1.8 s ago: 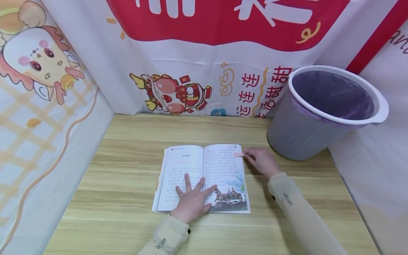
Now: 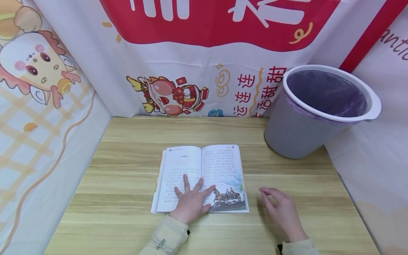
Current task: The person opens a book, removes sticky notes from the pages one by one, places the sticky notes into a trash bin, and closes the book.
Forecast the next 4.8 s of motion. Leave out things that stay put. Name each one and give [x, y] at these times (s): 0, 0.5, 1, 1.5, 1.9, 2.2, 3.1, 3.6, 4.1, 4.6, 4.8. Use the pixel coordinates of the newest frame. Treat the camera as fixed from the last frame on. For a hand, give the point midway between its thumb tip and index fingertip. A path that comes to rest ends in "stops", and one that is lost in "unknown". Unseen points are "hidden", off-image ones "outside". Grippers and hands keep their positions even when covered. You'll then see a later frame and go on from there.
small pink sticky note: [265, 192] [267, 189] [266, 173] [296, 135] [320, 100] [320, 91] hidden hidden hidden hidden hidden
right hand: [258, 191] [262, 190] [272, 177] [303, 140] [329, 104] [327, 93] [327, 92] [319, 110] [285, 143] [259, 166] [254, 172]

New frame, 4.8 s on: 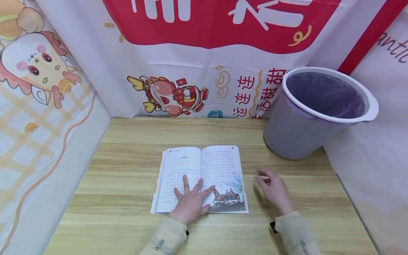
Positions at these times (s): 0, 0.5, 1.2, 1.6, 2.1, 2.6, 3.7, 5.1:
illustrated paperback book: [201, 180] [201, 180] [208, 180] [209, 180] [210, 179] [216, 178] [222, 178] [205, 180]
right hand: [253, 172] [246, 176] [247, 175] [252, 172] [249, 176] [251, 174] [242, 171] [186, 176]

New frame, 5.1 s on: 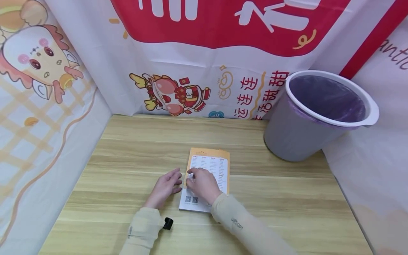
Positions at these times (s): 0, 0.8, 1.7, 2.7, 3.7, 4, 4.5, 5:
illustrated paperback book: [206, 180] [207, 181] [208, 181] [207, 180] [210, 177] [222, 173] [266, 168] [276, 166]
left hand: [177, 171] [181, 175] [187, 181] [188, 181] [190, 180] [190, 179] [180, 176] [179, 173]
right hand: [187, 176] [218, 169] [228, 181] [217, 179] [217, 172] [230, 169] [271, 161] [274, 159]

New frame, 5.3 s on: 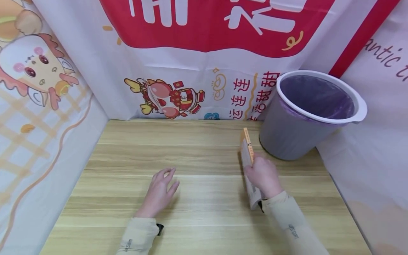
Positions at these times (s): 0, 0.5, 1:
illustrated paperback book: [250, 169] [229, 165] hidden
right hand: [245, 161] [218, 158] unknown

